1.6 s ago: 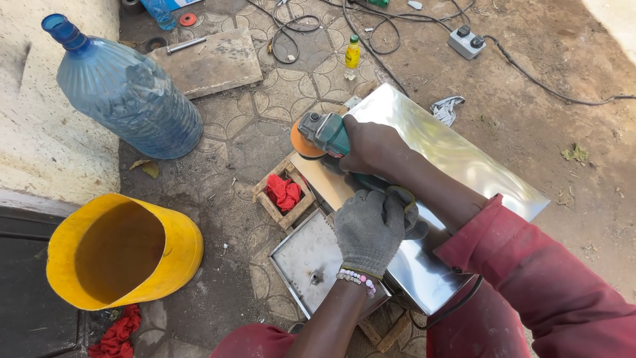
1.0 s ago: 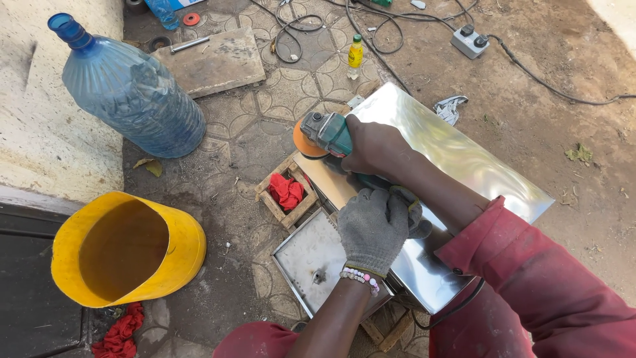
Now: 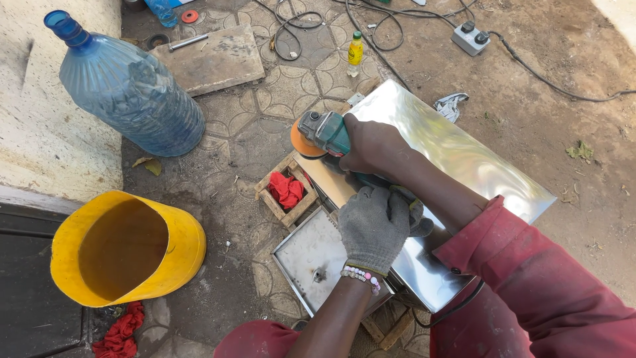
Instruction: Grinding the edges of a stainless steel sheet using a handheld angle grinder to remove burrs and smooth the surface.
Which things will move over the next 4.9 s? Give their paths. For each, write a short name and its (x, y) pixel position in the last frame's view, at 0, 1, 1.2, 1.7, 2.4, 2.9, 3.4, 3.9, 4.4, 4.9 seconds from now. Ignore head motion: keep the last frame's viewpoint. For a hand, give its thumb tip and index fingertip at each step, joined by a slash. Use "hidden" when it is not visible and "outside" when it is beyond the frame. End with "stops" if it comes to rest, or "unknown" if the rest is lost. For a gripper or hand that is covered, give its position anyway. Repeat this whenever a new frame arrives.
teal angle grinder with orange disc: (339, 137) (347, 120) (334, 156) (327, 132) (340, 126) (355, 112) (350, 125) (330, 140) (334, 131) (330, 137)
right hand: (342, 164)/(349, 129) (350, 147)/(354, 111) (344, 176)/(339, 135) (332, 158)/(334, 122) (344, 153)/(348, 119) (356, 137)/(365, 104) (353, 152)/(360, 115) (336, 166)/(339, 128) (339, 159)/(344, 124) (335, 162)/(341, 124)

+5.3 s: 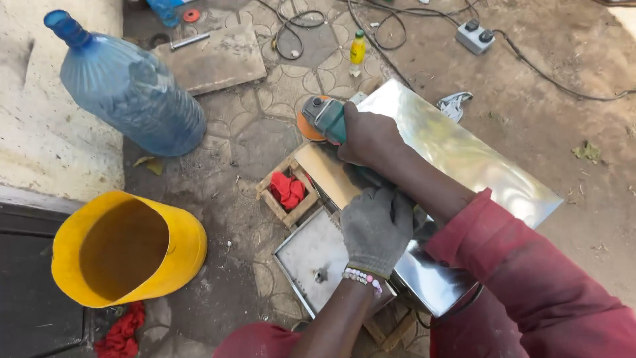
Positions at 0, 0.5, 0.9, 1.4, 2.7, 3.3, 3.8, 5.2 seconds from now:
teal angle grinder with orange disc: (339, 124) (338, 131) (338, 131) (337, 132) (357, 142) (337, 130) (337, 130) (357, 114)

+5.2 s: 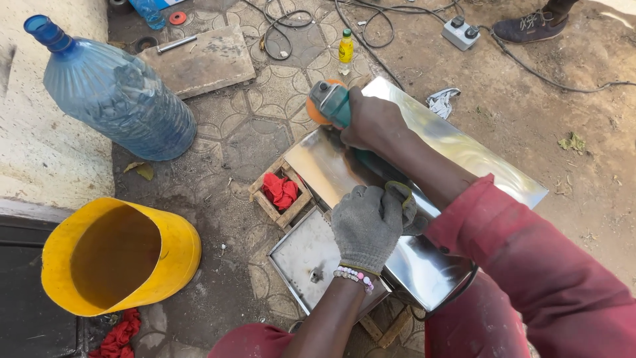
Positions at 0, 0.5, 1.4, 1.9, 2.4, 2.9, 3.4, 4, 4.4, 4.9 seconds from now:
teal angle grinder with orange disc: (345, 111) (326, 127) (317, 128) (313, 129) (315, 128) (308, 134) stops
right hand: (351, 137)/(354, 106) (334, 151)/(336, 117) (323, 153)/(325, 124) (321, 154)/(321, 125) (324, 153)/(326, 121) (318, 158)/(319, 128) (316, 158)/(317, 127) stops

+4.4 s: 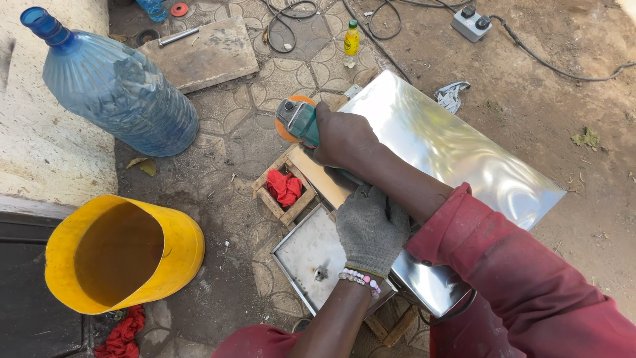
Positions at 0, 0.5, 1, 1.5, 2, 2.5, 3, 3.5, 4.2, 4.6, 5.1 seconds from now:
teal angle grinder with orange disc: (313, 128) (310, 129) (302, 135) (345, 107) (360, 131) (357, 129) (354, 129) (354, 128) (355, 113) (352, 104) (383, 88)
left hand: (398, 192)/(390, 203) (399, 191)/(388, 203) (398, 197)/(388, 215) (392, 193)/(390, 212) (387, 192)/(385, 212) (390, 188)/(387, 206) (390, 188)/(387, 205) (390, 188)/(388, 202) (390, 190)/(388, 209) (391, 193)/(387, 211) (390, 194)/(388, 216)
right hand: (321, 153)/(321, 117) (318, 154)/(319, 118) (310, 156)/(309, 124) (344, 139)/(359, 101) (357, 161)/(374, 126) (360, 158)/(370, 122) (355, 159)/(367, 123) (357, 157)/(366, 122) (354, 145)/(362, 107) (350, 137)/(359, 97) (374, 121)/(389, 87)

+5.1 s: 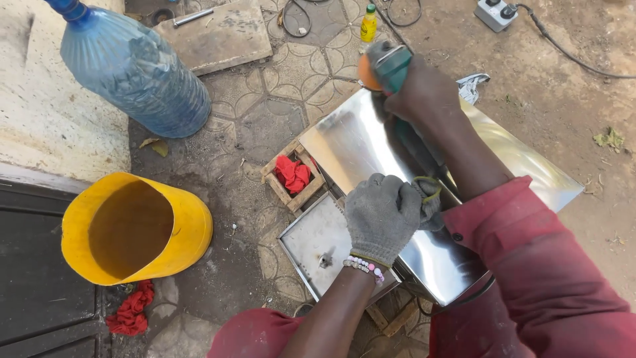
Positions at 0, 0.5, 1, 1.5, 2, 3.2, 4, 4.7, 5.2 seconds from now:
teal angle grinder with orange disc: (400, 77) (398, 88) (375, 95) (419, 55) (417, 127) (413, 126) (407, 106) (406, 107) (394, 119)
right hand: (389, 110)/(407, 75) (388, 123)/(405, 85) (370, 130)/(381, 91) (398, 93)/(421, 62) (400, 164)/(429, 120) (393, 163)/(424, 125) (393, 142)/(419, 108) (391, 143)/(416, 107) (384, 159)/(410, 115)

